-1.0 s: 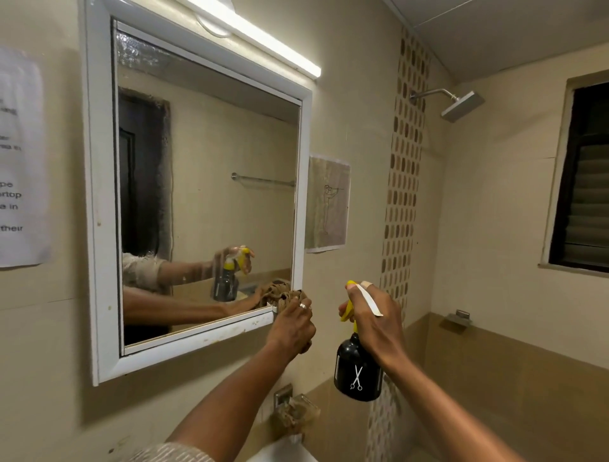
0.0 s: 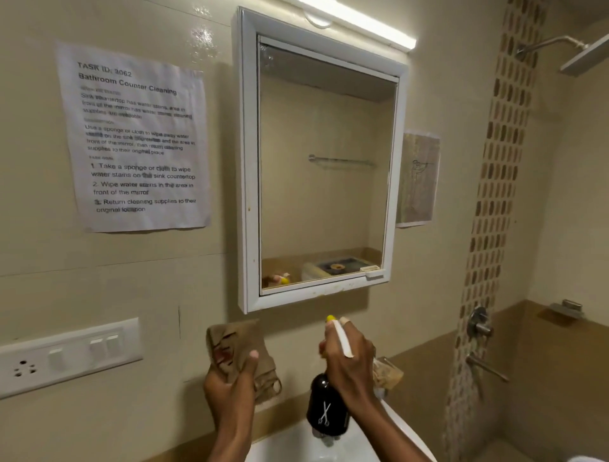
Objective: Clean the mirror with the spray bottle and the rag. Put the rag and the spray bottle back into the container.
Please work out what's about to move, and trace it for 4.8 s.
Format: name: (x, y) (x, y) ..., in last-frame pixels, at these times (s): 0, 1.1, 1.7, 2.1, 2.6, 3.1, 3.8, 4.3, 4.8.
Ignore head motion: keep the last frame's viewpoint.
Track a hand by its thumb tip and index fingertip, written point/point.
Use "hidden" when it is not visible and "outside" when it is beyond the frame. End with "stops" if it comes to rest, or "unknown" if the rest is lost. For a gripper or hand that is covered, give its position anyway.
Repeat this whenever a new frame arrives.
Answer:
brown rag: (242, 354) (356, 288) (271, 316) (219, 265) (253, 283) (212, 395) outside outside outside
black spray bottle with yellow nozzle: (329, 395) (415, 393) (353, 398) (326, 414) (352, 435) (300, 397) outside outside outside
left hand: (258, 352)/(247, 348) (348, 304)/(345, 306) (262, 329)/(262, 325) (218, 263)/(226, 260) (258, 284)/(266, 262) (204, 385)/(221, 389) outside outside outside
right hand: (333, 323)/(330, 345) (418, 335)/(415, 341) (356, 318)/(350, 343) (331, 319)/(323, 347) (352, 337)/(344, 364) (298, 303)/(292, 322) outside outside outside

